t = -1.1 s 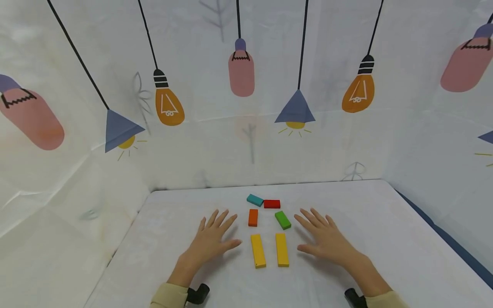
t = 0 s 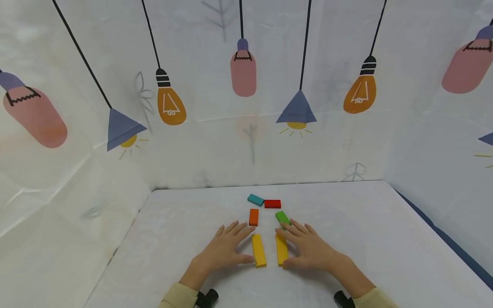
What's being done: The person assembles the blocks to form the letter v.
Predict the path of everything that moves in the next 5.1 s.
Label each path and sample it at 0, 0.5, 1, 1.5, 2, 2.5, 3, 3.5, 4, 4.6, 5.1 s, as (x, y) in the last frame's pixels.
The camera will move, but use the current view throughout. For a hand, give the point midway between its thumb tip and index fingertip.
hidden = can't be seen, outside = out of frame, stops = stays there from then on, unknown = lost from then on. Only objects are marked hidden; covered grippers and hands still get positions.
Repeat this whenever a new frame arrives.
left hand: (256, 247) (262, 253) (263, 260) (262, 260) (263, 260) (263, 261) (264, 260) (266, 262) stops

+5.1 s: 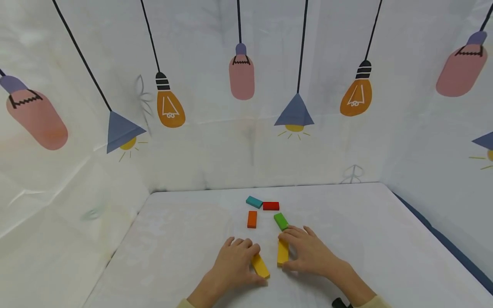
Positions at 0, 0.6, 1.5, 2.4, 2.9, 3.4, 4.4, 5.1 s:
long yellow block: (283, 252) (282, 253) (280, 260) stops
right hand: (280, 256) (281, 258) (278, 265) stops

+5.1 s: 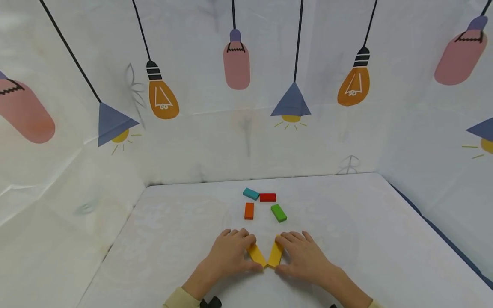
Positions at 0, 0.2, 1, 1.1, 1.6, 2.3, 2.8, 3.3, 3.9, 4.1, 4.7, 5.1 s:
left hand: (260, 262) (259, 260) (252, 236) (251, 233) (249, 228) (252, 231) (253, 236) (260, 246) (266, 257) (269, 262) (274, 274) (275, 282)
right hand: (276, 258) (276, 258) (276, 259) (276, 260) (276, 260) (276, 254) (280, 239) (283, 232) (286, 226) (286, 224) (286, 219) (287, 217)

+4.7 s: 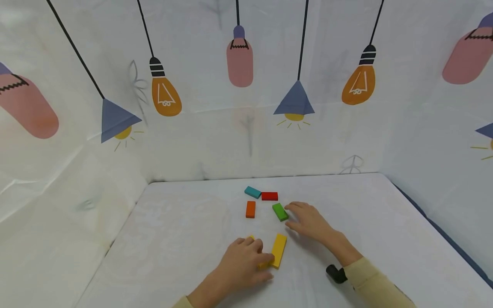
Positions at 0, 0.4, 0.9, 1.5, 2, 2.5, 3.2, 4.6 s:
left hand: (274, 274) (275, 281) (276, 288) stops

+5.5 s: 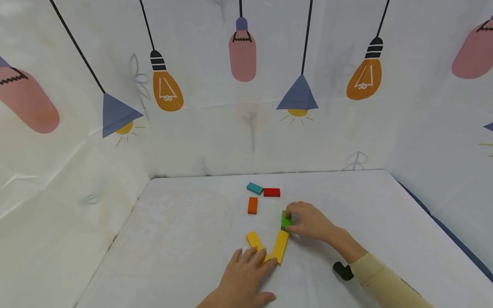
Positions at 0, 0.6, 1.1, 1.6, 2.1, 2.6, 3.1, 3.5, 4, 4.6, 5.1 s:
right hand: (288, 228) (288, 227) (289, 226) (289, 226) (288, 228) (288, 228) (287, 229) (288, 228) (288, 222) (284, 209) (281, 202)

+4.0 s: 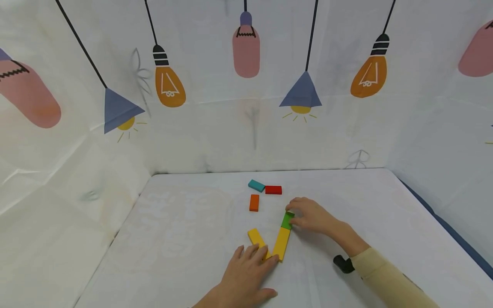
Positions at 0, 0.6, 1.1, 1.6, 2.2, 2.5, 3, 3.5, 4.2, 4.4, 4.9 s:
red block: (273, 190) (273, 190) (273, 190) (273, 190) (273, 190) (273, 190) (273, 192) (273, 193) (277, 194) (279, 194) (284, 198)
right hand: (290, 219) (286, 207) (283, 200) (283, 196) (279, 196) (278, 196) (278, 198) (277, 198) (282, 197) (284, 198) (288, 203)

